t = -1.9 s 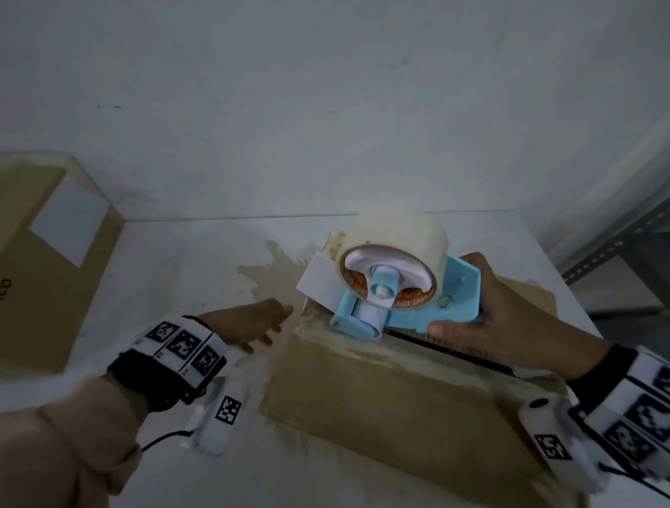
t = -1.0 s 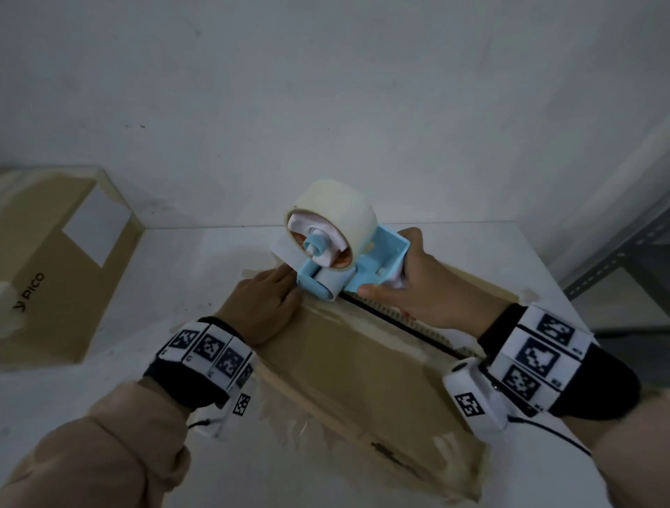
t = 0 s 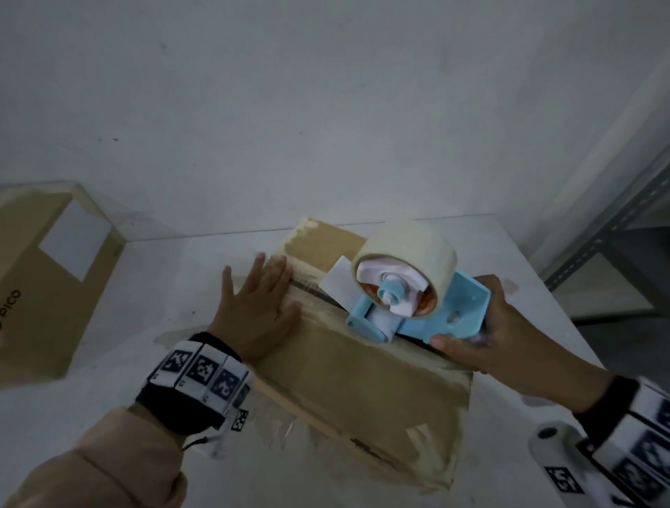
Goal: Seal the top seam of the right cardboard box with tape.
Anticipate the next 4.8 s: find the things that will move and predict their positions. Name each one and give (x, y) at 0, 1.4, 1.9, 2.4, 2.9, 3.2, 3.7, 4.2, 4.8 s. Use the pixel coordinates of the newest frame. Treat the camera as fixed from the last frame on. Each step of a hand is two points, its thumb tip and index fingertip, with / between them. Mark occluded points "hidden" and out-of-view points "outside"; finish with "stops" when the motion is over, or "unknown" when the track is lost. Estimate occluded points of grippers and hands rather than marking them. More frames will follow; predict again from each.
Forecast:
blue tape dispenser with clear tape roll: (406, 285) (351, 250) (450, 288) (406, 255) (415, 261) (449, 286) (450, 297) (488, 312) (466, 307)
cardboard box with torn centre seam: (361, 356) (320, 312) (318, 290) (306, 266) (305, 261) (315, 258) (319, 259) (322, 258) (317, 255)
left hand: (298, 300)/(294, 263) (311, 291)/(308, 264) (379, 329)/(346, 290) (369, 353)/(355, 278) (367, 338)/(356, 264) (367, 337)/(359, 264) (368, 338)/(359, 263) (400, 295)/(365, 259) (387, 299)/(364, 253)
right hand: (434, 342)/(450, 290) (370, 296)/(389, 251) (475, 351)/(489, 306) (424, 309)/(453, 276) (423, 315)/(451, 276) (463, 347)/(483, 305) (467, 359)/(482, 310) (480, 368)/(530, 300) (459, 348)/(490, 315)

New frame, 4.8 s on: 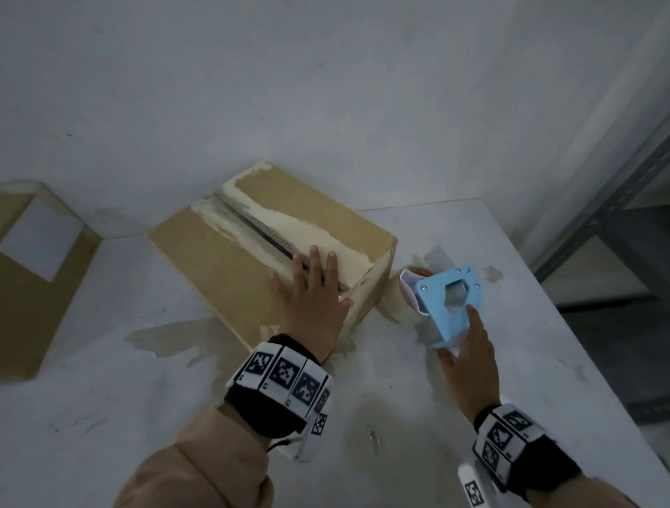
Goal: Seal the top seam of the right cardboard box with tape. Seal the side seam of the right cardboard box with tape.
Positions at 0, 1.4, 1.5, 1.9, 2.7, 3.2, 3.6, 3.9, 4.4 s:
blue tape dispenser with clear tape roll: (440, 299) (439, 318) (439, 318) (439, 318) (439, 318) (436, 323) (436, 316) (461, 287) (401, 189)
cardboard box with torn centre seam: (274, 249) (276, 260) (275, 261) (273, 257) (269, 260) (257, 274) stops
left hand: (351, 293)/(327, 245) (246, 232)/(238, 208) (253, 248)/(250, 223) (268, 291)/(278, 261) (273, 347)/(263, 279) (274, 321)/(267, 302) (275, 319)/(269, 308) (287, 328)/(272, 315) (300, 335)/(271, 320)
right hand: (433, 342)/(467, 307) (279, 309)/(294, 291) (279, 308)/(295, 293) (276, 308)/(292, 299) (300, 347)/(300, 313) (407, 347)/(449, 315) (428, 360)/(466, 319) (442, 335)/(481, 301) (371, 271)/(409, 216)

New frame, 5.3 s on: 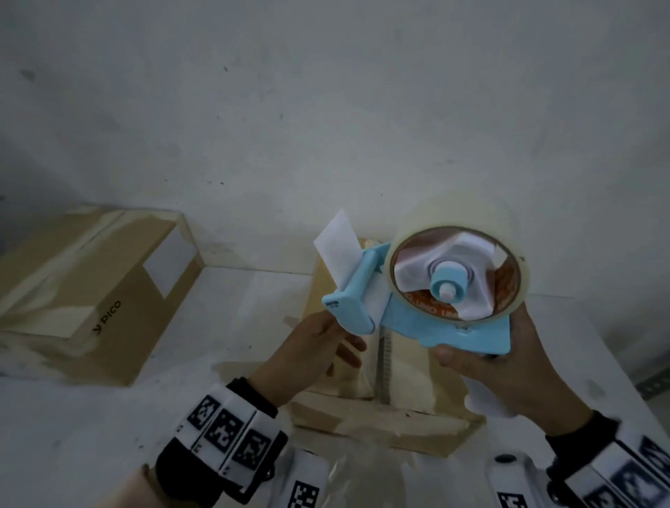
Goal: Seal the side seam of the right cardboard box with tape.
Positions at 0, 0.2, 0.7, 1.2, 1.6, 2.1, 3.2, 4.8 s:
blue tape dispenser with clear tape roll: (440, 281) (445, 289) (425, 308) (432, 329) (429, 343) (410, 358) (410, 358) (369, 342)
cardboard box with torn centre seam: (377, 361) (377, 361) (377, 361) (377, 361) (377, 361) (377, 361) (377, 361) (378, 330)
left hand: (348, 308)/(364, 324) (351, 313)/(370, 320) (349, 338)/(354, 336) (309, 346)/(310, 358) (277, 346)/(281, 361) (280, 351)/(272, 373) (279, 360)/(267, 363) (305, 363)/(309, 327)
right hand: (447, 345)/(458, 277) (456, 351)/(457, 287) (431, 374)/(451, 292) (450, 410)/(451, 296) (463, 424)/(464, 307) (441, 435)/(452, 329) (443, 431)/(442, 332) (392, 412)/(411, 320)

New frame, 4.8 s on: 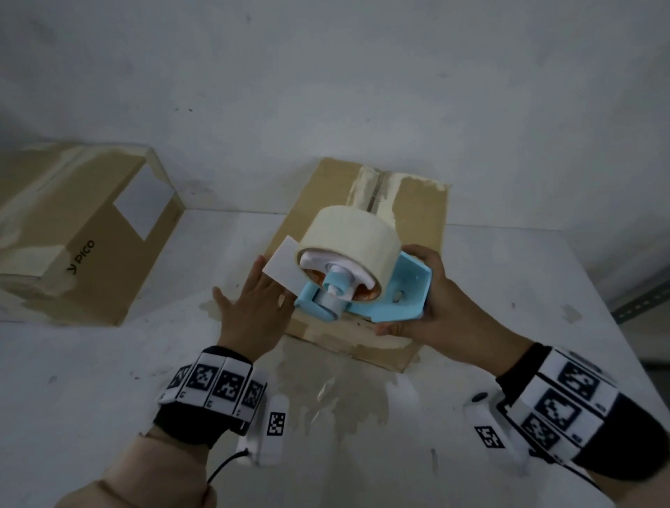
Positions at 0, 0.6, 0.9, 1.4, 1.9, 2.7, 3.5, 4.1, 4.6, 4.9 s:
blue tape dispenser with clear tape roll: (352, 267) (433, 288) (433, 285) (543, 329) (515, 331) (483, 352) (486, 361) stops
cardboard box with torn centre seam: (361, 257) (360, 252) (364, 255) (379, 262) (395, 258) (380, 261) (358, 256) (345, 253) (331, 256) (335, 259)
left hand: (289, 294)/(293, 260) (331, 292)/(321, 258) (335, 303)/(326, 265) (365, 296)/(328, 260) (425, 323)/(372, 267) (396, 315)/(382, 278) (350, 306)/(348, 257) (343, 303)/(342, 262) (348, 317)/(342, 284) (343, 319)/(331, 298)
right hand: (374, 332)/(395, 245) (456, 360)/(468, 277) (447, 351)/(464, 279) (563, 406)/(548, 319) (513, 398)/(532, 337) (503, 403)/(504, 360) (413, 339)/(436, 299) (397, 311)/(412, 269) (348, 304)/(359, 287) (350, 319)/(371, 300)

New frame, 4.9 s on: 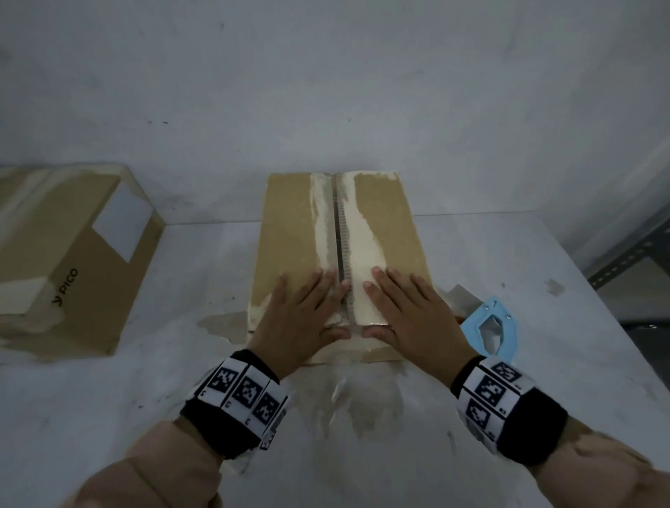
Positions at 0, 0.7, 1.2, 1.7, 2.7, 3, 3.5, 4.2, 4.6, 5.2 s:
left hand: (354, 318)/(336, 299) (363, 350)/(345, 292) (398, 317)/(377, 295) (398, 318)/(377, 294) (399, 316)/(375, 303) (396, 318)/(372, 306) (405, 329)/(384, 278) (303, 381)/(289, 292) (263, 333)/(270, 297) (284, 341)/(276, 300)
right hand: (360, 317)/(375, 296) (398, 326)/(392, 281) (427, 325)/(413, 283) (435, 308)/(416, 293) (424, 325)/(416, 295) (437, 330)/(418, 296) (448, 319)/(417, 298) (344, 334)/(344, 309) (289, 335)/(314, 308) (292, 329)/(313, 307)

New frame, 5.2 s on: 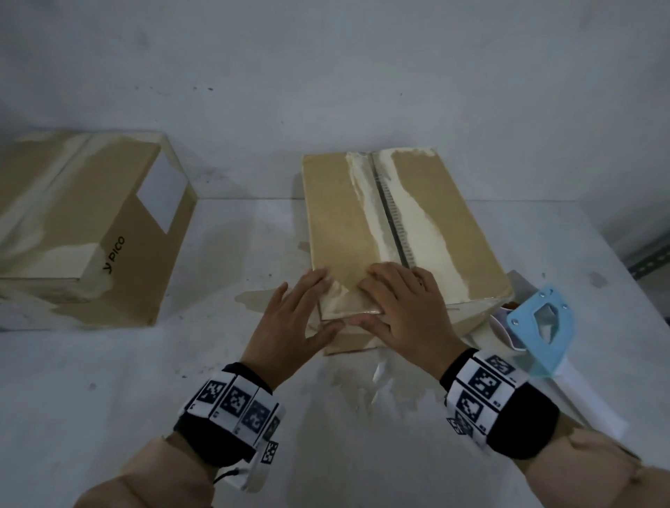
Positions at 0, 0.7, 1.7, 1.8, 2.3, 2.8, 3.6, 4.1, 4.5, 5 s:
blue tape dispenser with clear tape roll: (536, 327) (536, 327) (536, 327) (536, 327) (536, 327) (536, 327) (536, 327) (527, 325) (606, 286) (608, 130)
cardboard box with torn centre seam: (398, 241) (396, 240) (399, 242) (399, 243) (399, 243) (400, 243) (403, 248) (402, 248) (403, 248) (438, 316)
left hand: (343, 318)/(330, 277) (333, 323)/(331, 279) (326, 316)/(329, 277) (327, 318)/(329, 277) (343, 321)/(336, 280) (372, 306)/(361, 284) (397, 254)/(352, 234) (410, 264)/(352, 229) (411, 267)/(362, 223) (452, 360)/(385, 285)
right hand: (350, 307)/(366, 286) (344, 326)/(359, 289) (340, 332)/(357, 287) (347, 336)/(358, 288) (381, 333)/(385, 270) (427, 281)/(439, 265) (512, 319)/(519, 273) (509, 365)/(557, 326) (590, 330)/(634, 300) (596, 188)/(588, 183)

